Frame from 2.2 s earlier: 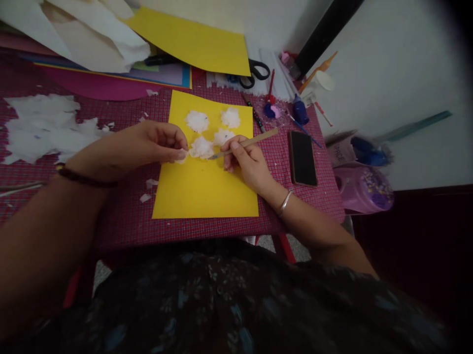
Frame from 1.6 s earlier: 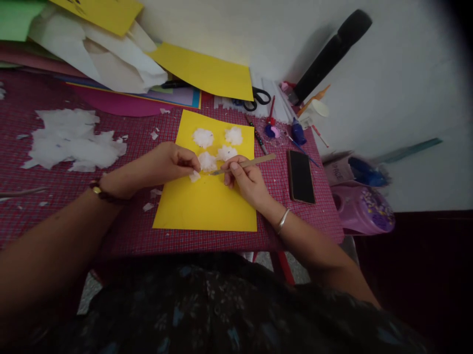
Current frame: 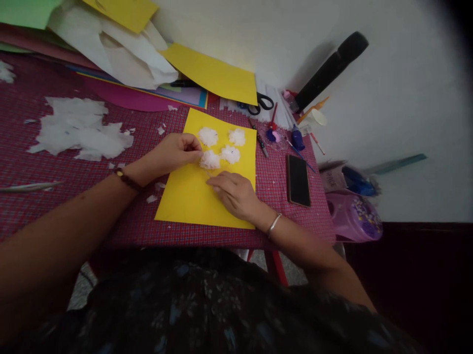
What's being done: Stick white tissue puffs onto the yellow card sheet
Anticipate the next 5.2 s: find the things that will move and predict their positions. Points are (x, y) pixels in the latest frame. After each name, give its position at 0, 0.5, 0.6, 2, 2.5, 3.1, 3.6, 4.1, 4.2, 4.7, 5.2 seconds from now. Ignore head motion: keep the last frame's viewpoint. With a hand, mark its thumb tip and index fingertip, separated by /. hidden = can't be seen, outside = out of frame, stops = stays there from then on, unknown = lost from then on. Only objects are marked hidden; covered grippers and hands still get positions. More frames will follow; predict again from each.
flat wooden stick tool: (226, 191) (240, 167) (240, 166) (238, 167) (237, 166) (254, 159) (239, 158) (249, 157) (252, 159) (239, 171) (223, 186)
small white tissue piece: hidden hidden hidden hidden (125, 121) (207, 154) (199, 158) (212, 159) stops
left hand: (203, 155)/(198, 155) (151, 153)/(147, 166) (119, 131)/(120, 137) (108, 119)/(111, 123) (128, 119)/(123, 122) (206, 156)/(202, 151) (197, 155)/(197, 148) (207, 164)/(203, 164) (207, 162)/(204, 163) (208, 159)/(203, 160) (205, 156)/(200, 158)
right hand: (211, 188)/(205, 189) (225, 165)/(221, 177) (224, 165)/(221, 176) (224, 165)/(218, 178) (225, 163)/(220, 177) (241, 148)/(233, 161) (227, 152)/(220, 160) (238, 147)/(228, 157) (241, 150)/(229, 160) (226, 168)/(217, 172) (216, 182)/(208, 182)

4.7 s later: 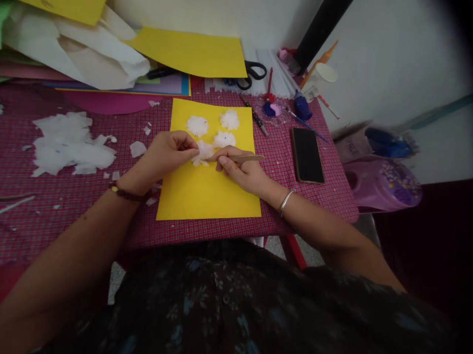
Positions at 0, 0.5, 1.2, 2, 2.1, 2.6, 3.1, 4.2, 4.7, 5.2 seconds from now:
flat wooden stick tool: (234, 158) (222, 177) (242, 148) (249, 142) (251, 142) (245, 145) (240, 142) (242, 153) (250, 142) (243, 144)
yellow card sheet with tissue puffs: (211, 162) (211, 162) (219, 168) (223, 170) (220, 168) stops
small white tissue piece: (137, 148) (137, 148) (141, 149) (184, 149) (190, 149) (181, 142) (205, 183) hidden hidden hidden
left hand: (200, 152)/(196, 154) (197, 149)/(193, 152) (138, 155)/(137, 159) unknown
right hand: (217, 158)/(211, 164) (213, 175)/(206, 175) (229, 144)/(228, 159) (242, 126)/(238, 149) (244, 125)/(241, 150) (234, 129)/(233, 152) (228, 128)/(229, 147) (228, 150)/(225, 162) (246, 122)/(242, 143) (244, 127)/(242, 143)

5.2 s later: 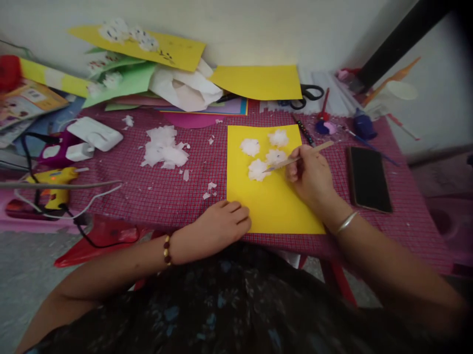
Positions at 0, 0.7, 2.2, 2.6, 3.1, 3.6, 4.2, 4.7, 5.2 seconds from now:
flat wooden stick tool: (298, 157) (358, 189) (276, 147) (287, 144) (271, 152) (274, 153) (282, 143) (278, 145) (276, 143)
yellow card sheet with tissue puffs: (271, 176) (271, 179) (257, 158) stops
small white tissue piece: hidden hidden (204, 132) (246, 151) (256, 155) (253, 157) (217, 128) (224, 144) (224, 143)
left hand: (245, 229)/(248, 226) (249, 222)/(254, 206) (208, 138)/(209, 126) (244, 150)/(241, 150) (259, 156)/(256, 155) (258, 160)/(257, 152) (221, 129)/(216, 122) (226, 141)/(225, 141) (227, 141)/(224, 141)
right hand: (302, 143)/(296, 157) (356, 180)/(346, 189) (274, 138)/(268, 148) (290, 125)/(280, 145) (260, 148)/(261, 153) (258, 154)/(263, 157) (282, 130)/(271, 144) (272, 135)/(268, 147) (269, 132)/(265, 143)

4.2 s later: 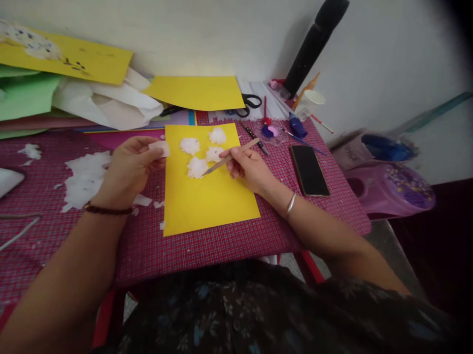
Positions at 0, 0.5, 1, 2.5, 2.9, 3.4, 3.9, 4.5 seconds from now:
flat wooden stick tool: (232, 155) (230, 157) (227, 154) (227, 151) (235, 155) (228, 161) (225, 167) (238, 157)
small white tissue piece: (160, 148) (174, 163) (174, 163) (203, 164) (203, 164) (199, 164) (195, 163) hidden
left hand: (165, 149)/(157, 143) (176, 160)/(174, 160) (177, 161)/(174, 161) (207, 176)/(202, 177) (206, 170)/(201, 171) unknown
right hand: (228, 143)/(222, 158) (222, 148)/(221, 159) (218, 145)/(217, 157) (219, 143)/(219, 155) (226, 144)/(227, 157) (218, 157)/(215, 165) (217, 163)/(212, 169) (234, 146)/(230, 157)

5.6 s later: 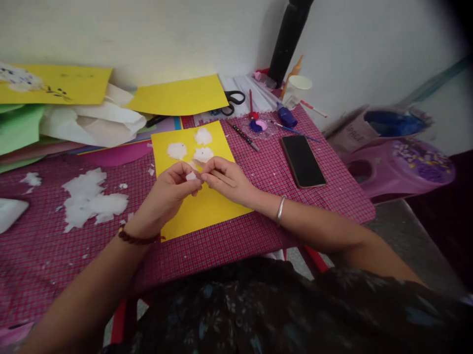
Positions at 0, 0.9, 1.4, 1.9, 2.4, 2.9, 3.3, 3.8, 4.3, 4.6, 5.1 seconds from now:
flat wooden stick tool: (211, 174) (217, 175) (217, 174) (220, 156) (212, 169) (213, 163) (220, 161) (214, 170) (208, 189) (211, 189) (223, 163)
small white tissue piece: (191, 177) (192, 179) (195, 177) (150, 157) (165, 167) (182, 188) (189, 171) (190, 170) (186, 170) (190, 169) hidden
left hand: (204, 183)/(193, 180) (197, 181)/(193, 174) (200, 182)/(197, 176) (159, 158)/(153, 164) (165, 169)/(163, 166) (179, 184)/(176, 182) (188, 175)/(187, 176) (190, 173)/(188, 174) (182, 167)/(179, 169) (190, 175)/(187, 173) (96, 176)/(91, 186)
right hand: (199, 178)/(205, 177) (198, 176)/(203, 180) (196, 179)/(203, 181) (209, 157)/(208, 159) (202, 164)/(202, 174) (203, 159)/(200, 166) (210, 152)/(206, 163) (202, 169)/(202, 176) (204, 189)/(198, 192) (202, 188)/(197, 190) (210, 158)/(212, 170)

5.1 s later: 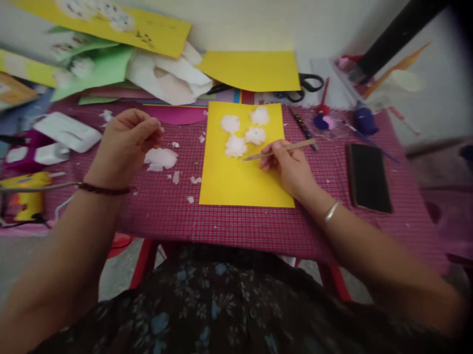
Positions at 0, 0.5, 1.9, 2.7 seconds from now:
small white tissue piece: hidden (165, 159) (164, 156) (184, 162)
left hand: (162, 125)/(155, 133) (172, 167)/(169, 164) (166, 157)/(160, 160) (186, 157)/(185, 146)
right hand: (269, 139)/(263, 153) (265, 144)/(260, 156) (260, 144)/(257, 158) (260, 143)/(257, 156)

